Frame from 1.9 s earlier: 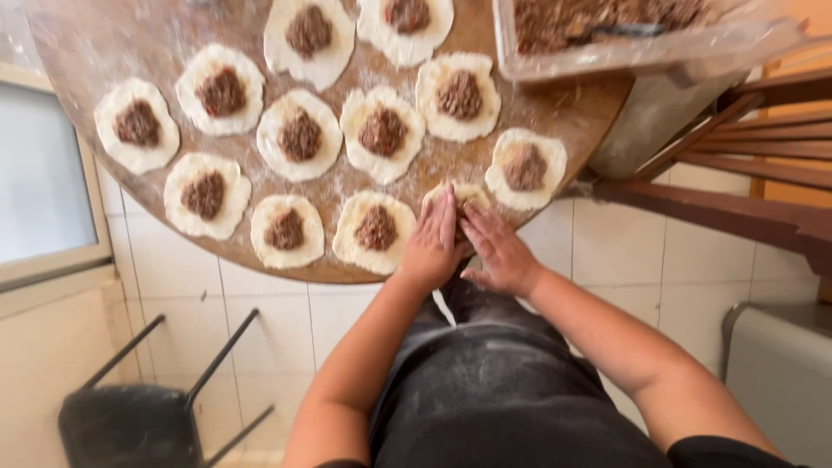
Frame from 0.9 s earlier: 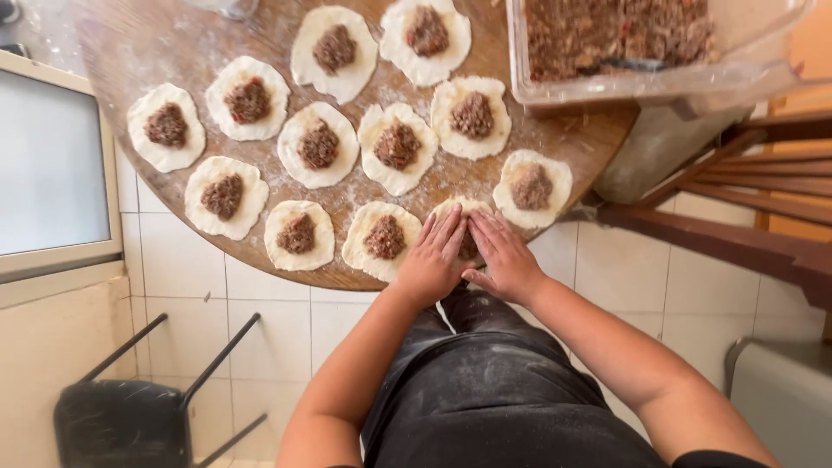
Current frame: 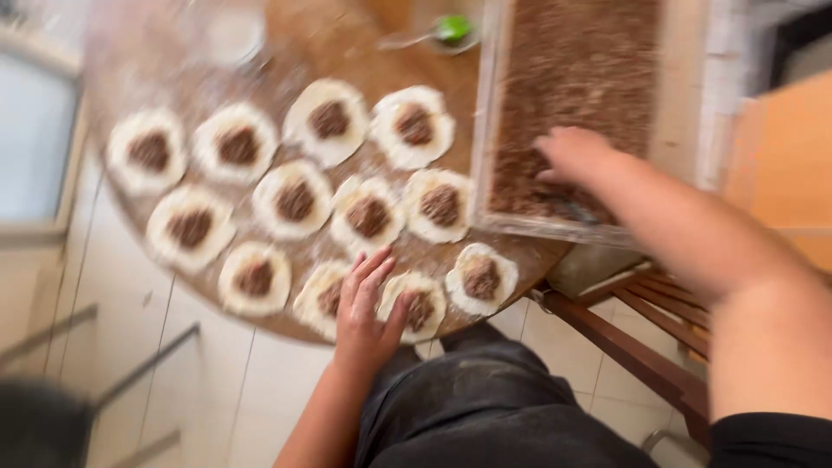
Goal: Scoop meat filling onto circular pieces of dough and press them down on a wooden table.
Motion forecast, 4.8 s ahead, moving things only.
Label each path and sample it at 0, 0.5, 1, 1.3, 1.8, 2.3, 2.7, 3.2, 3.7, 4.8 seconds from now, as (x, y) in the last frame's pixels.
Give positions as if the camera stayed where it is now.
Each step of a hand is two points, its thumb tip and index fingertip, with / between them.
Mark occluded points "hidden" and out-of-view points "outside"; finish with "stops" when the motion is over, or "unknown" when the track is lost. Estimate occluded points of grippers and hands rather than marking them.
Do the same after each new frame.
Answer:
left hand: (410, 293)/(393, 262) (296, 313)/(261, 290) (292, 321)/(264, 288) (234, 306)/(197, 271) (249, 301)/(221, 258) (261, 313)/(242, 263) (267, 297)/(244, 252) (183, 287)/(138, 244) (202, 292)/(169, 257) (331, 268)/(311, 236)
right hand: (546, 179)/(545, 150) (578, 129)/(579, 115) (412, 250)/(414, 224) (285, 293)/(296, 273) (251, 274)/(251, 263) (305, 278)/(305, 265) (303, 301)/(301, 278) (368, 309)/(379, 307) (378, 306)/(385, 303) (595, 143)/(583, 130)

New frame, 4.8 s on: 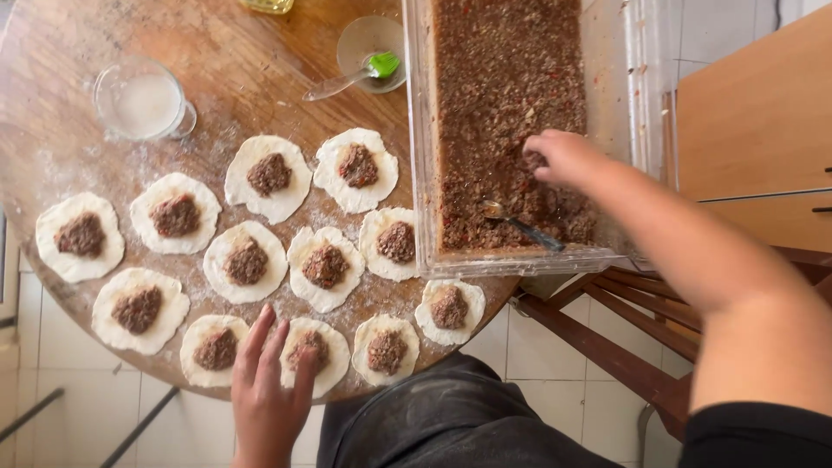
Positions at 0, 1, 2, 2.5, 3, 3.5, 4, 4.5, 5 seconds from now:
small clump of minced meat filling: (534, 160) hidden (294, 184) (306, 205) (315, 224) (323, 339) (278, 350) hidden hidden
left hand: (310, 351)/(285, 324) (287, 371)/(255, 348) (146, 344)/(123, 314) (137, 320)/(123, 289) (296, 192)/(291, 160) (226, 225)/(201, 176) (127, 387)/(114, 335) (289, 398)/(272, 358) (245, 410)/(219, 369)
right hand: (539, 174)/(526, 163) (477, 238)/(469, 234) (298, 160)/(285, 152) (276, 181)/(287, 180) (324, 207)/(319, 208) (327, 331)/(326, 318) (260, 383)/(252, 362) (293, 373)/(283, 353) (319, 355)/(335, 360)

